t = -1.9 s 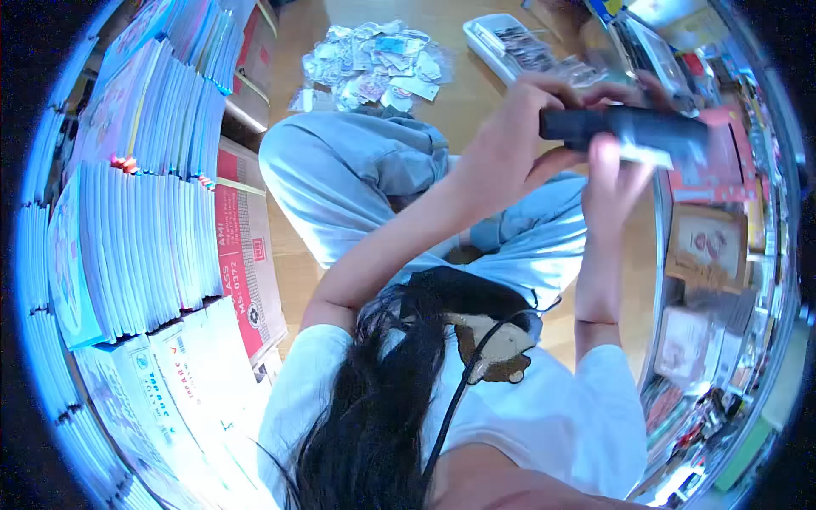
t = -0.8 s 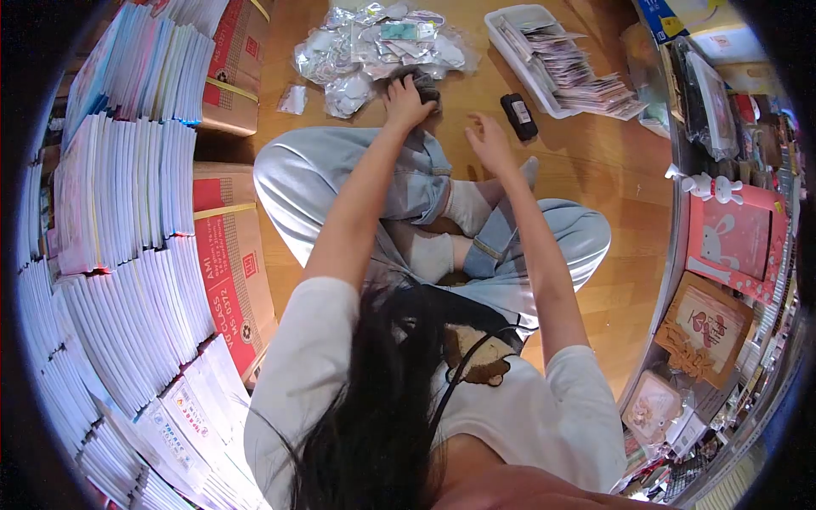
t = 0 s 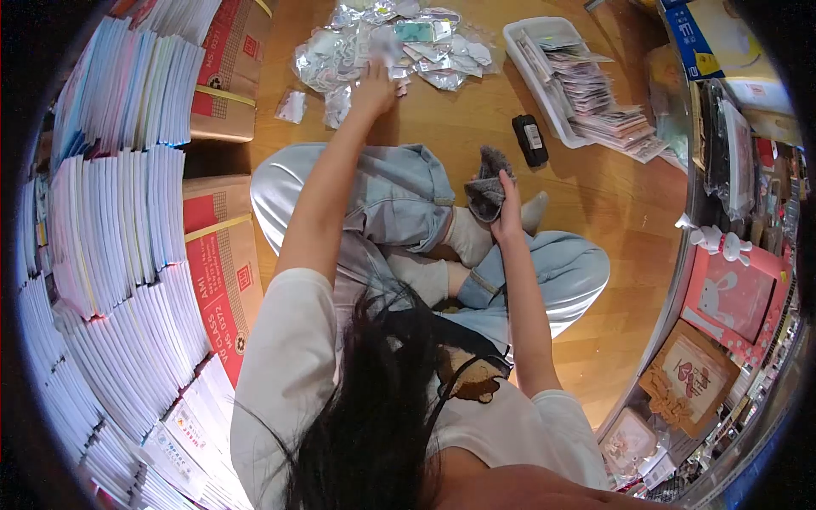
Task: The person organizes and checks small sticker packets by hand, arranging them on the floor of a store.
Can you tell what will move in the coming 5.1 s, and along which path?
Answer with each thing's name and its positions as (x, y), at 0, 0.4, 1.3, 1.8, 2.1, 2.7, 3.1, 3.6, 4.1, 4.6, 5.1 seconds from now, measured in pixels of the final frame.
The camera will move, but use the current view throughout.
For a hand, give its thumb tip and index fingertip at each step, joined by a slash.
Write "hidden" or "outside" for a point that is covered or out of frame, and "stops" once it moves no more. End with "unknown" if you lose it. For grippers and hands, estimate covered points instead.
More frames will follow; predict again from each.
gray fuzzy cloth: (487, 186) (482, 204) (484, 217) (473, 252) (496, 219) (459, 277) (447, 284) (418, 282) (435, 286) (455, 293) (439, 289)
teal sticker packet: (413, 32) (413, 32) (441, 163) (493, 314) (495, 388) (493, 385) (478, 380) (460, 398) (466, 391) (448, 393) (434, 394)
left hand: (397, 80)/(381, 61) (377, 70)/(345, 43) (424, 130)/(434, 131) (459, 245)/(482, 230) (470, 295)/(496, 250) (421, 291)/(478, 258) (404, 292)/(467, 258) (389, 278)/(455, 309) (399, 301)/(462, 275) (406, 341)/(462, 296) (392, 330)/(454, 303)
right hand: (504, 172)/(491, 167) (498, 191)/(485, 187) (505, 210)/(494, 202) (468, 277)/(489, 249) (502, 265)/(497, 237) (445, 324)/(469, 296) (439, 338)/(458, 307) (419, 329)/(418, 316) (433, 329)/(440, 309) (451, 329)/(474, 309) (441, 335)/(455, 312)

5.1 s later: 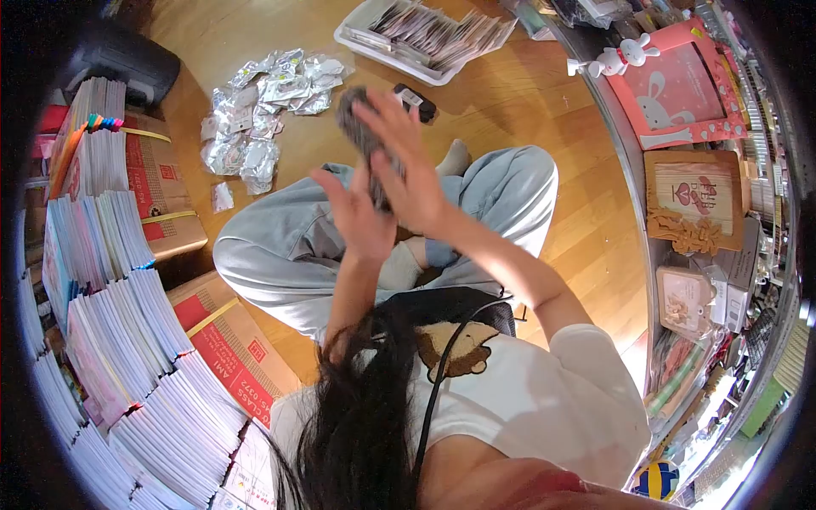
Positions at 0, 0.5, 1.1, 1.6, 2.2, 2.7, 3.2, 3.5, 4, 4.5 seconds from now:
gray fuzzy cloth: (363, 134) (346, 157) (340, 160) (347, 167) (348, 212) (346, 213) (351, 213) (359, 179) (366, 156) (405, 261)
teal sticker packet: (363, 170) (366, 205) (358, 211) (359, 210) (351, 164) (347, 174) (342, 185) (363, 230) (368, 217) (395, 225)
left hand: (306, 175)/(379, 126) (306, 199)/(360, 162) (310, 202)/(343, 165) (314, 205)/(348, 170) (298, 198)/(340, 168) (302, 206)/(347, 172) (295, 217)/(352, 181) (320, 226)/(371, 190) (361, 223)/(376, 200) (390, 243)/(375, 218)
right hand: (373, 150)/(362, 107) (364, 174)/(340, 146) (369, 184)/(337, 167) (377, 193)/(346, 164) (358, 229)/(339, 207) (361, 223)/(338, 206) (369, 233)/(338, 212) (373, 201)/(348, 171) (382, 169)/(367, 143) (425, 192)/(380, 195)

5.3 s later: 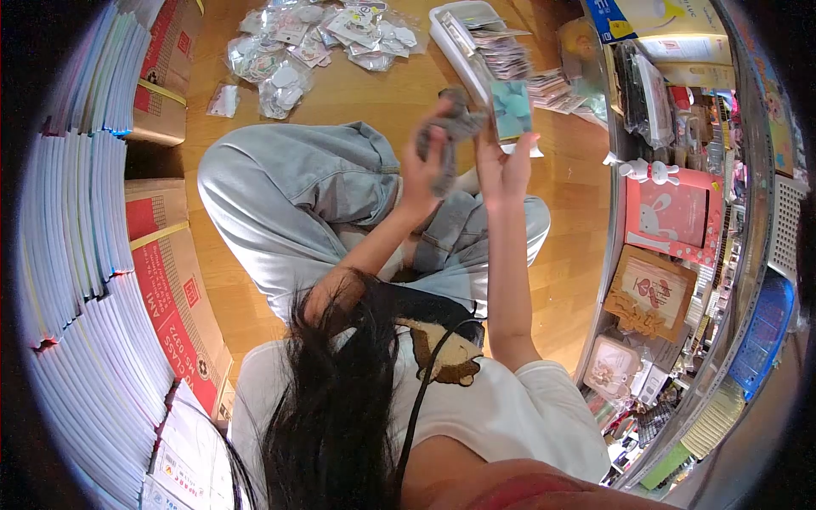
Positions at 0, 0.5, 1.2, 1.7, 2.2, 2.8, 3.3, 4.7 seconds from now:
gray fuzzy cloth: (446, 134) (466, 134) (482, 179) (484, 158) (471, 168) (459, 179) (438, 178) (261, 138)
teal sticker packet: (513, 112) (483, 171) (476, 126) (504, 181) (502, 189) (487, 205) (466, 189) (337, 399)
pale pink printed sticker packet: (357, 24) (357, 24) (357, 24) (357, 24) (357, 24) (357, 24) (357, 24) (366, 71)
left hand: (455, 133)/(451, 106) (476, 126)/(467, 88) (477, 184)/(478, 155) (483, 152)/(472, 127) (468, 164)/(461, 141) (463, 198)/(470, 151) (439, 181)/(435, 144) (231, 137)/(242, 123)
right hand: (536, 131)/(519, 104) (486, 170)/(458, 147) (520, 172)/(490, 133) (506, 189)/(474, 153) (519, 214)/(487, 170) (490, 220)/(462, 183) (468, 211)/(442, 184) (357, 92)/(364, 70)

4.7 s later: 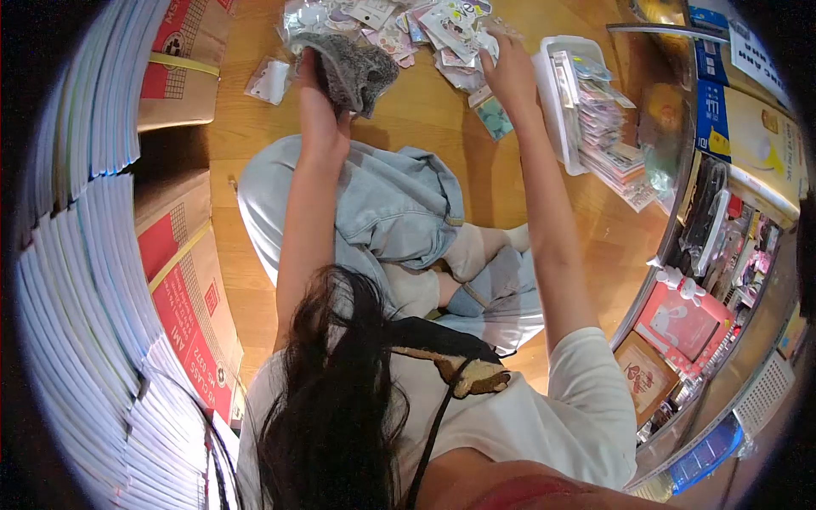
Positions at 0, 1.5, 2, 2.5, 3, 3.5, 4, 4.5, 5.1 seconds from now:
gray fuzzy cloth: (351, 71) (381, 466) (382, 480) (378, 478) (362, 465) (339, 496) stops
pale pink printed sticker packet: (456, 28) (393, 458) (394, 466) (364, 459) (354, 461) (374, 481) (363, 480) (361, 477) (356, 473)
left hand: (306, 59)/(325, 44) (379, 462)/(389, 469) (377, 476)/(390, 484) (370, 476)/(388, 481) (356, 467)/(364, 464) (348, 498)/(349, 491) (354, 496)/(353, 488) (351, 500)/(350, 491) (347, 494)/(343, 487)
right hand: (477, 53)/(491, 30) (394, 469)/(380, 455) (397, 480)/(384, 472) (384, 479)/(373, 471) (370, 481)/(360, 472) (384, 492)/(378, 489) (375, 495)/(368, 491) (369, 487)/(363, 484) (363, 487)/(359, 482)

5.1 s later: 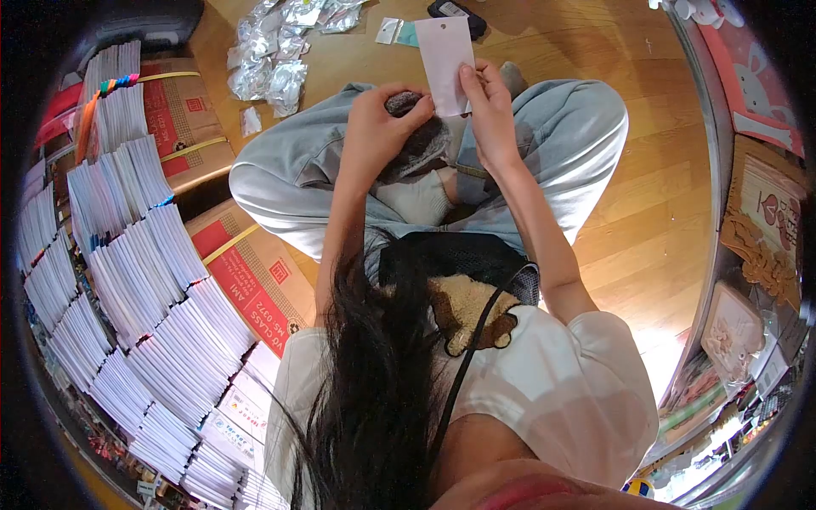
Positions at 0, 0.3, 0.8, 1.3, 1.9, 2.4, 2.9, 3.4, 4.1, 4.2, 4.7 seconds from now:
gray fuzzy cloth: (416, 138) (423, 142) (400, 144) (374, 112) (443, 101) (440, 88) (451, 109) (453, 138) (448, 137) (448, 132) (443, 129)
pale pink printed sticker packet: (446, 66) (441, 71) (402, 90) (413, 87) (473, 106) (455, 122) (465, 127) (470, 154) (464, 164) (457, 165) (454, 168)
left hand: (431, 104)/(423, 99) (436, 108)/(427, 104) (404, 110)/(394, 108) (352, 87)/(356, 80) (443, 102)/(443, 83) (433, 99)/(439, 70) (445, 126)/(453, 92) (456, 158)/(459, 122) (446, 153)/(455, 118) (439, 141)/(443, 105) (435, 138)/(441, 106)
right hand: (464, 70)/(455, 70) (457, 78)/(458, 71) (425, 119)/(422, 84) (447, 92)/(430, 89) (465, 95)/(448, 91) (474, 103)/(430, 99) (485, 107)/(444, 98) (490, 134)/(446, 124) (476, 140)/(439, 134) (471, 146)/(439, 139) (472, 147)/(439, 140)

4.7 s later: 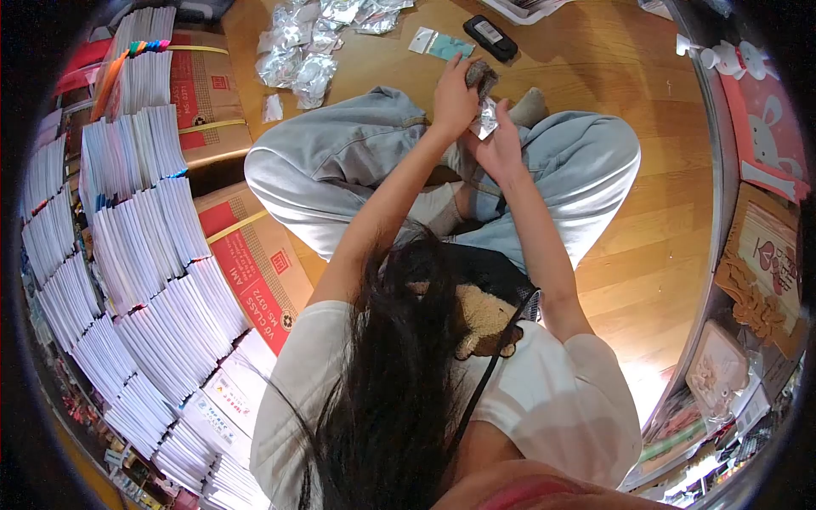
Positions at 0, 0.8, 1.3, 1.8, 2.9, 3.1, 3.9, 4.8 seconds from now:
gray fuzzy cloth: (479, 79) (500, 123) (505, 124) (497, 120) (501, 126) (496, 117) (366, 86) (396, 117)
pale pink printed sticker packet: (485, 119) (483, 89) (483, 97) hidden (475, 93) (472, 103) (458, 143) (388, 82)
left hand: (470, 87)/(480, 58) (496, 139)/(509, 101) (499, 145)/(506, 108) (498, 133)/(502, 104) (516, 141)/(484, 89) (510, 129)/(481, 79) (375, 78)/(368, 78) (367, 101)/(395, 119)
right hand: (504, 100)/(473, 92) (541, 108)/(496, 90) (534, 116)/(494, 99) (526, 124)/(487, 108) (542, 128)/(501, 105) (523, 126)/(493, 109) (480, 135)/(465, 129) (390, 117)/(406, 91)

